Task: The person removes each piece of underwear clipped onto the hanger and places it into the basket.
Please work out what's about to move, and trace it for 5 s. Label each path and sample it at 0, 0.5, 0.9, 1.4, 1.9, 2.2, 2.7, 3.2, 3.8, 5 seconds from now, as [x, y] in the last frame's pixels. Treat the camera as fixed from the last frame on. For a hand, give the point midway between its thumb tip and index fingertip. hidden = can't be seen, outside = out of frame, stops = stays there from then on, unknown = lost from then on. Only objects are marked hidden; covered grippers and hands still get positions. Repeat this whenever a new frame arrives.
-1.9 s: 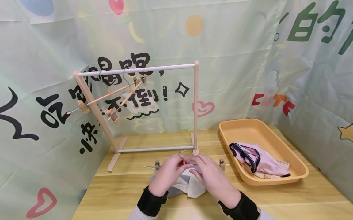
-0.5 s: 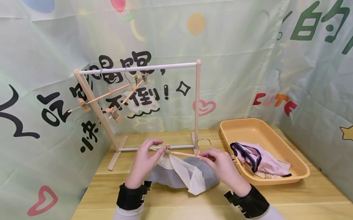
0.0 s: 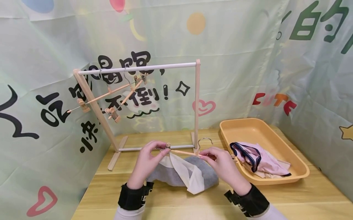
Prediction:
gray and white underwear: [185, 173] [184, 174] [185, 174] [185, 174] [185, 175] [183, 181] stops
wooden clip hanger: [199, 156] [199, 157] [199, 156] [199, 156] [199, 156] [199, 156] [198, 156] [198, 155] [198, 155] [185, 149]
left hand: [172, 150] [172, 151] [173, 150] [173, 150] [173, 150] [173, 149] [174, 150] [174, 151] [174, 151] [161, 145]

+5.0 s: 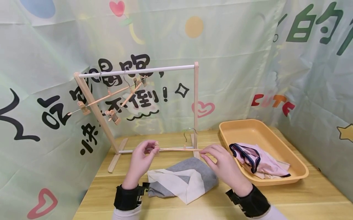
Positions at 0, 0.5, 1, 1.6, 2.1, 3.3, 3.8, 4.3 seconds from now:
wooden clip hanger: [185, 150] [168, 139] [155, 129] [146, 121] [142, 116] [142, 93] [144, 92] [145, 92]
left hand: [161, 146] [142, 142] [128, 140] [121, 139] [120, 135] [121, 107] [124, 104] [125, 101]
right hand: [204, 156] [202, 159] [201, 161] [196, 176] [193, 182] [193, 186] stops

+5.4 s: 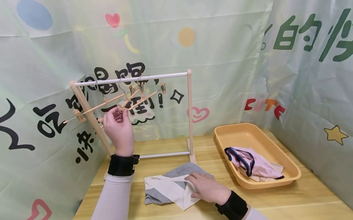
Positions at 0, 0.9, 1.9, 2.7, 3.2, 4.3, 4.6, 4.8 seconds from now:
gray and white underwear: [178, 186] [178, 186] [178, 186] [178, 186] [178, 186] [177, 189] stops
left hand: [125, 108] [120, 119] [158, 151] [164, 162] [166, 166] stops

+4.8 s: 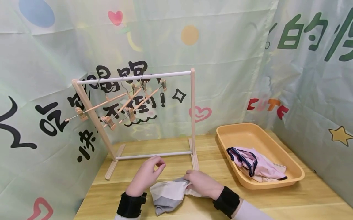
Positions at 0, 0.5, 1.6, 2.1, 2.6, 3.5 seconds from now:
gray and white underwear: [179, 191] [194, 173] [240, 144] [251, 139] [250, 148] [248, 154]
right hand: [188, 187] [200, 164] [250, 135] [263, 131] [262, 145] [256, 157]

